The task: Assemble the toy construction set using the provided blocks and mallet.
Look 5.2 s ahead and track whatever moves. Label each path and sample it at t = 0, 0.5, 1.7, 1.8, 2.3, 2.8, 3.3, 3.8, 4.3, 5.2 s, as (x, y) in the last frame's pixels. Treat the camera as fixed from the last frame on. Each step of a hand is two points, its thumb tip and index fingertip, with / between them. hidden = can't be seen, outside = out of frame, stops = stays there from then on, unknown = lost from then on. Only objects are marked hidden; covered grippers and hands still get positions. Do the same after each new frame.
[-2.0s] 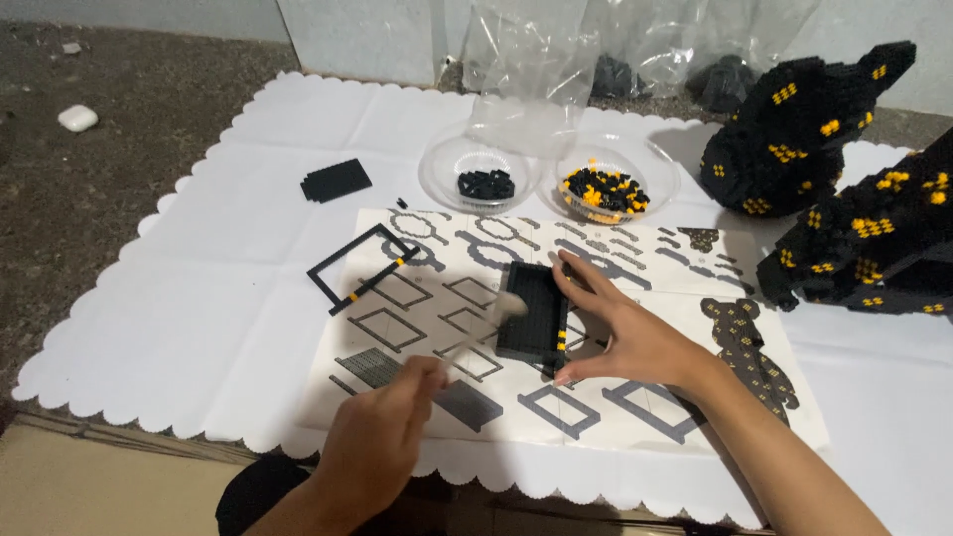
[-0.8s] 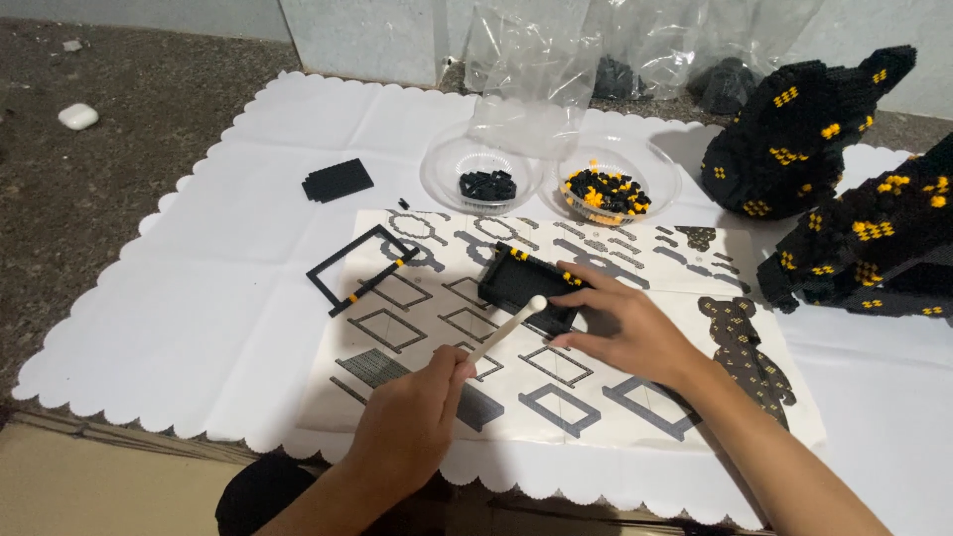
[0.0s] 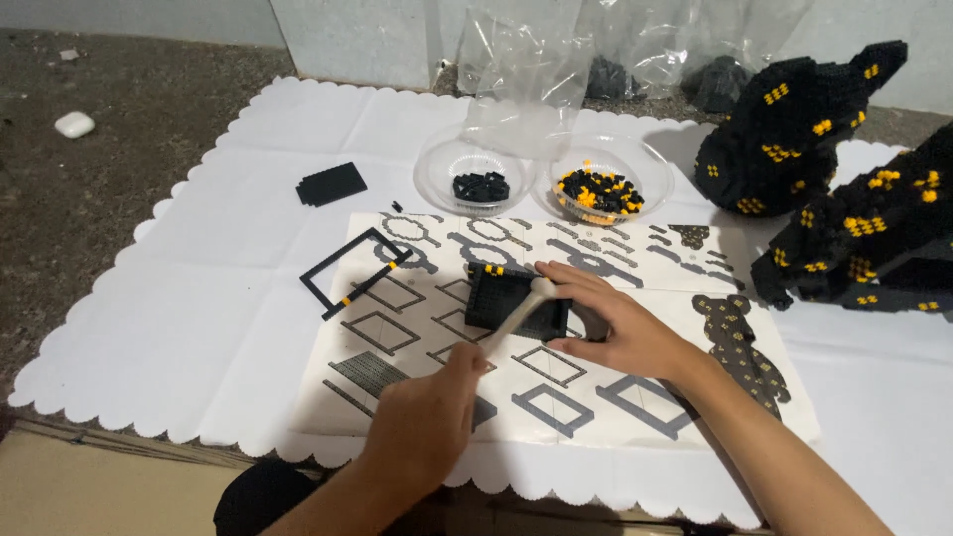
small white mallet: (509, 323) (499, 336) (463, 323) (464, 344) (455, 329) (451, 334) (514, 332) (495, 340) (484, 308) (502, 335)
black block box with yellow accents: (517, 304) (517, 304) (517, 304) (517, 304) (531, 318) (537, 309) (523, 300) (532, 297) (533, 298) (498, 304)
left hand: (478, 380)/(475, 372) (463, 373)/(451, 385) (430, 368)/(428, 369) (420, 394)/(420, 387) (416, 369)/(420, 376) (419, 364)/(434, 383) (464, 389)/(468, 374) (456, 381)/(448, 393) (450, 368)/(454, 363) (456, 389)/(459, 384)
right hand: (554, 346)/(538, 292) (558, 346)/(530, 295) (571, 354)/(533, 327) (574, 352)/(536, 325) (576, 343)/(543, 316) (547, 350)/(533, 299) (541, 350)/(533, 298) (544, 348)/(534, 296) (559, 344)/(533, 304) (543, 345)/(529, 278)

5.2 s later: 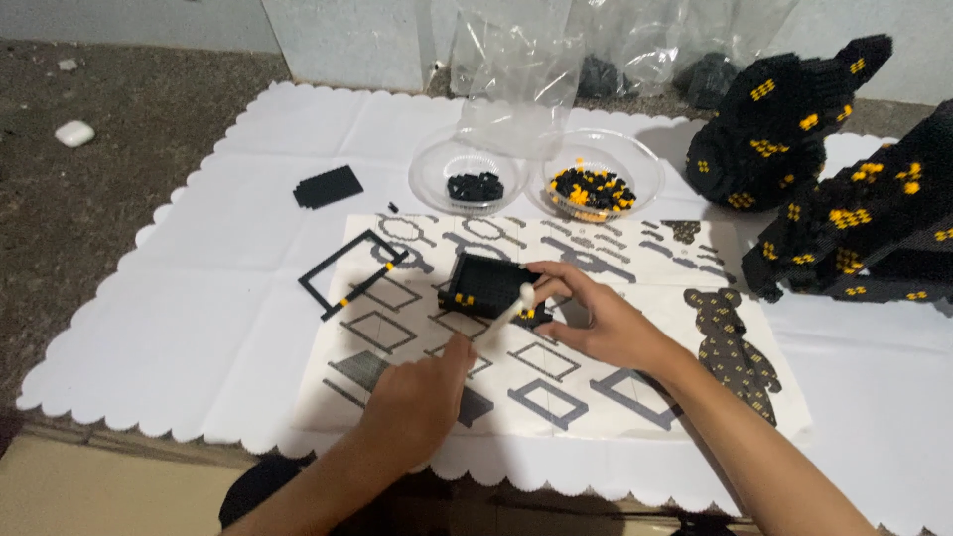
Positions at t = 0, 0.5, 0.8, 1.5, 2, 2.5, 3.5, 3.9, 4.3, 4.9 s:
small white mallet: (499, 323) (417, 248) (464, 247) stops
black block box with yellow accents: (494, 289) (523, 263) (556, 249) (553, 242) (550, 244) (553, 243) (552, 233) (555, 236) (559, 241) (547, 243)
left hand: (455, 376)/(457, 372) (394, 288)/(396, 313) (484, 275)/(463, 228) (513, 262)/(514, 216) (511, 265)/(510, 215) (509, 270)/(512, 225) (514, 262)/(508, 230) (509, 275)/(505, 220) (506, 264)/(519, 225) (504, 253)/(509, 218)
right hand: (539, 332)/(525, 266) (580, 304)/(576, 234) (617, 280)/(616, 210) (587, 291)/(594, 227) (583, 277)/(590, 229) (584, 277)/(589, 228) (579, 269)/(585, 229) (589, 259)/(594, 252) (596, 251)/(601, 251) (569, 280)/(594, 199)

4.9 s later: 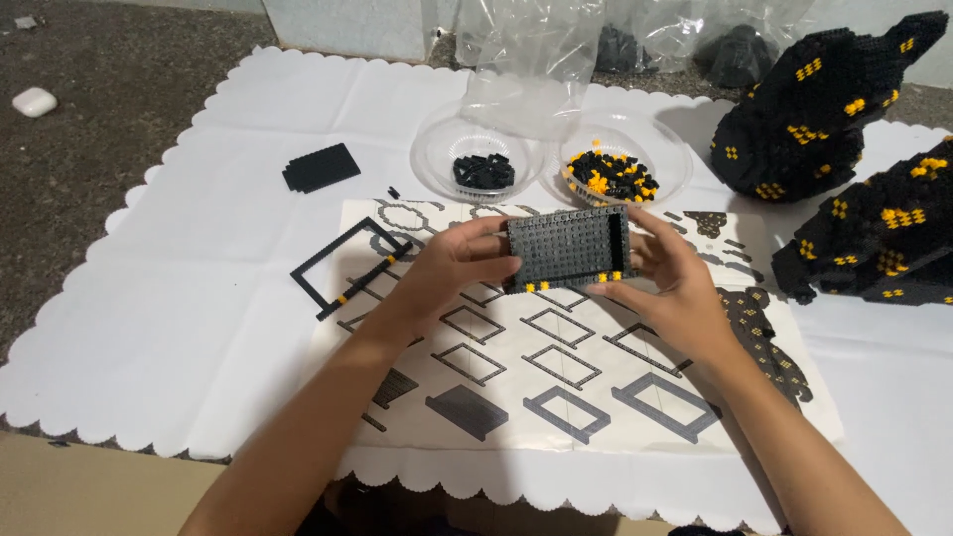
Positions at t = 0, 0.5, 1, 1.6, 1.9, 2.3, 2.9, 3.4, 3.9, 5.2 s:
small white mallet: (477, 263) (477, 263) (477, 263) (477, 263) (477, 263) (477, 263) (414, 270) (573, 326) (560, 336) (509, 346)
black block box with yellow accents: (566, 250) (571, 278) (532, 308) (547, 299) (538, 295) (541, 301) (522, 309) (527, 306) (535, 311) (535, 311)
thin black rectangular block frame: (350, 265) (359, 274) (477, 241) (541, 293) (532, 290) (539, 294) hidden hidden hidden hidden
left hand: (519, 264)/(523, 221) (426, 225)/(416, 220) (472, 265)/(483, 247) (550, 328)/(551, 324) (555, 333)/(556, 331) (550, 329)/(555, 304) (367, 326)/(376, 301) (520, 372)/(508, 374) (513, 372)/(495, 385) (464, 391)/(449, 389)
right hand: (590, 292)/(620, 202) (606, 276)/(604, 243) (573, 289)/(557, 271) (587, 269)/(560, 269) (575, 304)/(570, 279) (589, 338)/(565, 282) (583, 345)/(566, 286) (580, 336)/(563, 272) (578, 344)/(561, 272) (588, 347)/(557, 318)

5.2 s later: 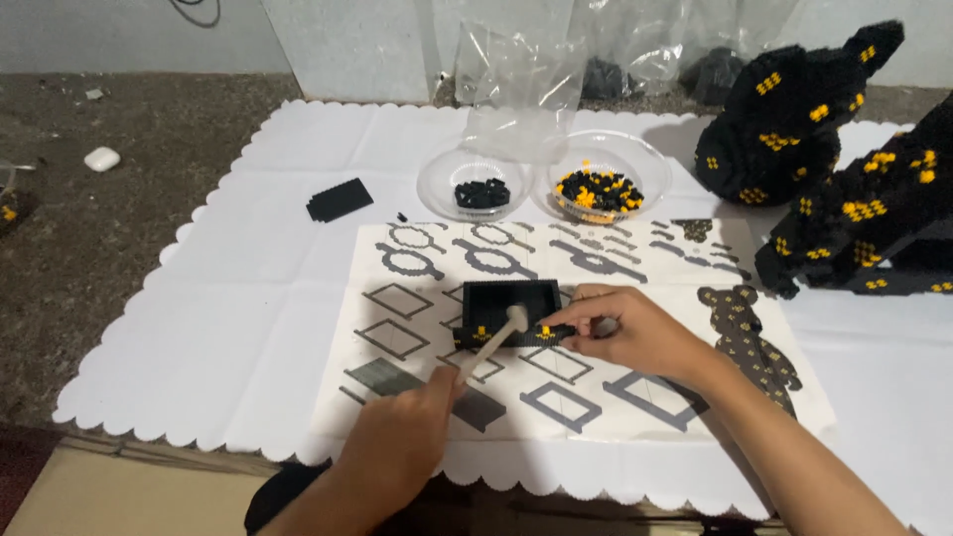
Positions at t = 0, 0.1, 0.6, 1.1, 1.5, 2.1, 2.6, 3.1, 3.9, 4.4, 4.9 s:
small white mallet: (488, 348) (480, 327) (464, 347) (439, 333) (419, 330) (435, 338) (427, 350) (469, 344) (507, 379) (494, 382) (477, 352)
left hand: (456, 394)/(443, 393) (425, 385)/(442, 362) (426, 396)/(421, 390) (408, 390)/(409, 382) (388, 381)/(384, 387) (372, 401)/(402, 373) (359, 420)/(394, 387) (434, 384)/(433, 390) (475, 426)/(464, 428) (462, 425)/(445, 425) (451, 408)/(445, 404)
right hand: (567, 350)/(536, 324) (565, 348)/(539, 323) (567, 346)/(542, 325) (564, 348)/(540, 329) (566, 350)/(540, 330) (566, 347)/(541, 330) (568, 347)/(540, 332) (510, 400)/(503, 328) (555, 365)/(538, 339) (542, 410)/(527, 352) (546, 384)/(517, 317)

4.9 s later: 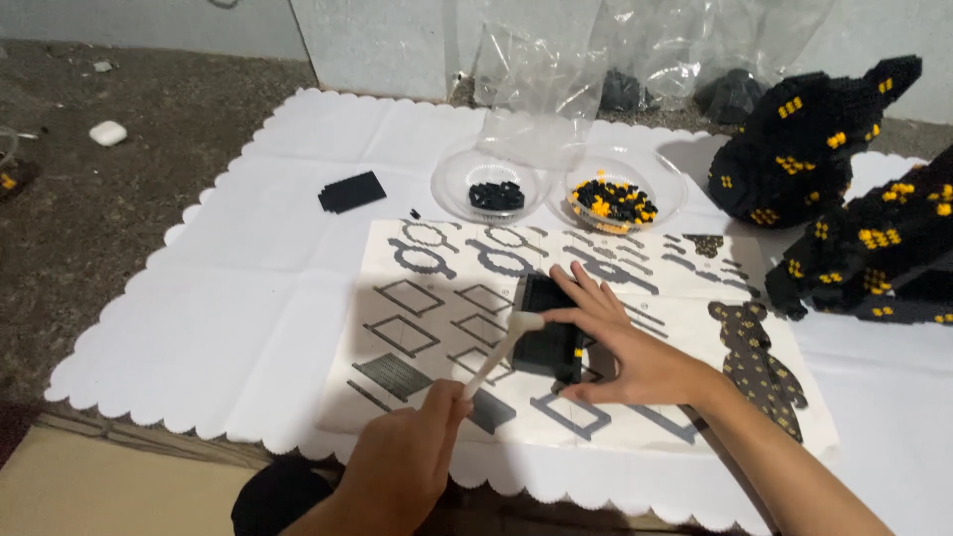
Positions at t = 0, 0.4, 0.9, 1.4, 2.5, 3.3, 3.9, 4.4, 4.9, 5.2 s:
small white mallet: (494, 357) (490, 362) (470, 352) (487, 354) (474, 342) (456, 328) (472, 351) (477, 364) (468, 352) (452, 298)
black block box with yellow accents: (548, 328) (550, 327) (541, 295) (512, 308) (521, 309) (541, 308) (527, 323) (531, 324) (538, 318) (540, 304)
left hand: (465, 413)/(458, 407) (457, 414)/(448, 412) (431, 399)/(436, 402) (454, 398)/(446, 400) (439, 398)/(442, 388) (424, 374)/(435, 389) (444, 391)/(430, 399) (446, 411)/(439, 413) (440, 393)/(427, 400) (449, 349)/(446, 376)
right hand: (562, 394)/(536, 324) (563, 392)/(533, 324) (575, 356)/(540, 339) (549, 346)/(534, 289) (555, 358)/(545, 299) (575, 347)/(568, 305) (523, 385)/(518, 338) (523, 380)/(521, 354) (523, 377)/(521, 357) (567, 334)/(568, 316)

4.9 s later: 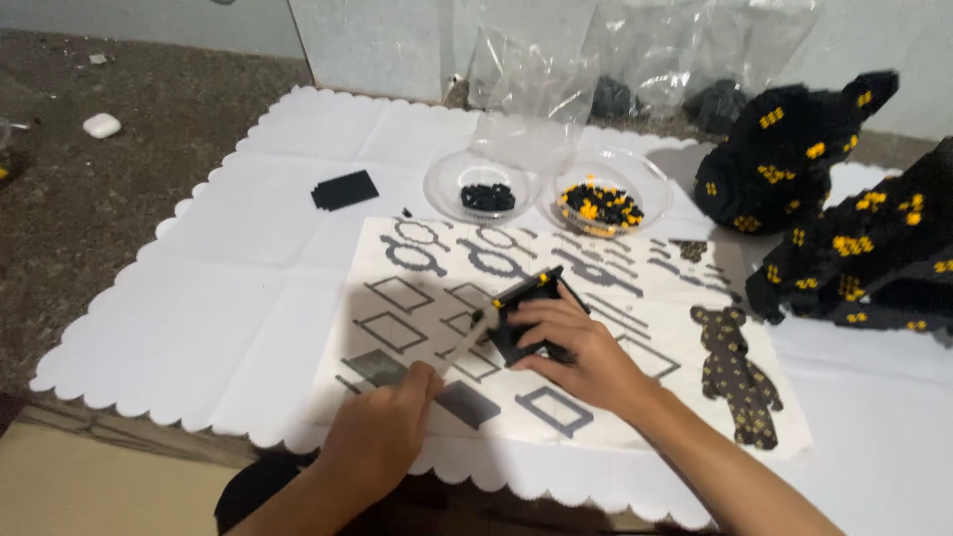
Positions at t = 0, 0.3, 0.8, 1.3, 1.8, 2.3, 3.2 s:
small white mallet: (462, 348) (448, 294) (505, 258) (505, 238) (498, 336) (477, 348) (417, 341)
black block box with yellow accents: (532, 316) (534, 302) (528, 316) (496, 331) (480, 328) stops
left hand: (434, 388)/(421, 395) (444, 344)/(440, 371) (543, 337)/(504, 303) (510, 274)/(480, 282) (473, 368)/(460, 376) (447, 393)/(443, 366) (393, 370)/(372, 426)
right hand: (516, 373)/(514, 354) (560, 331)/(561, 314) (564, 285)/(550, 277) (549, 352)/(549, 283) (528, 352)/(516, 310) stops

